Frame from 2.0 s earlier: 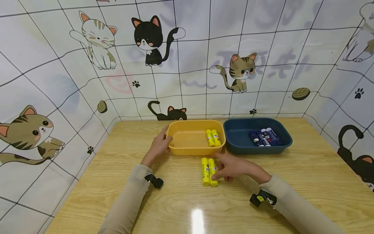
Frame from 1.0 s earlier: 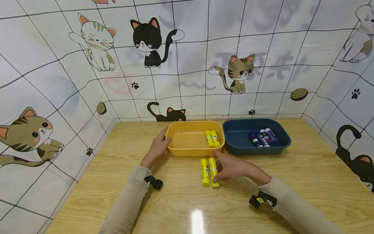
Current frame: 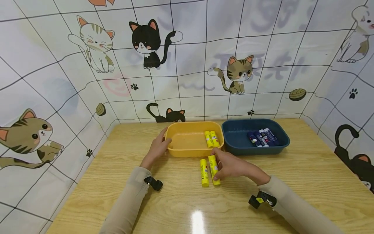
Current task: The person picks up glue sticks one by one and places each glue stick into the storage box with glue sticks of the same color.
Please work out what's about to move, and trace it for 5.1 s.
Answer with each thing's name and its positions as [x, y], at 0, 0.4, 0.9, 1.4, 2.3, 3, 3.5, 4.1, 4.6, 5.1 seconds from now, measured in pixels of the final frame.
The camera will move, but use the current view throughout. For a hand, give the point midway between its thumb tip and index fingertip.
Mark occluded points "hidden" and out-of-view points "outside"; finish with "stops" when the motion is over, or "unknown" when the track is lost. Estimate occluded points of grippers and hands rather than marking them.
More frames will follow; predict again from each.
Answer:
yellow glue stick: [214, 170] [215, 168] [215, 167] [213, 165] [206, 145] [202, 131] [198, 126] [201, 132] [202, 135] [202, 137]
right hand: [214, 168] [215, 166] [214, 164] [213, 161] [205, 142] [201, 128] [198, 123] [200, 128] [201, 130] [202, 132]

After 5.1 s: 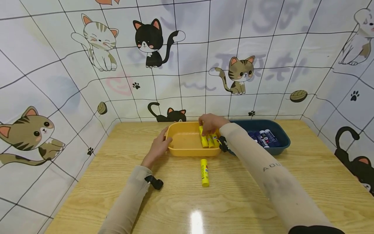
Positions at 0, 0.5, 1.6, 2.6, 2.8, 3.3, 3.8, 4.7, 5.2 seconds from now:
right hand: [203, 132] [205, 136] [203, 134] [205, 162] [205, 164] [204, 169] stops

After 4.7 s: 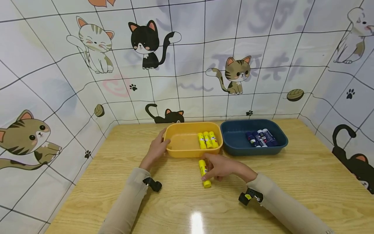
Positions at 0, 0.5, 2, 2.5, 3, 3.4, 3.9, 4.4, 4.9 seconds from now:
yellow glue stick: [205, 174] [203, 173] [201, 163] [197, 148] [192, 129] [192, 121] [194, 129] [194, 134] [193, 135]
right hand: [203, 170] [201, 170] [200, 158] [197, 143] [192, 125] [191, 117] [193, 125] [193, 130] [193, 131]

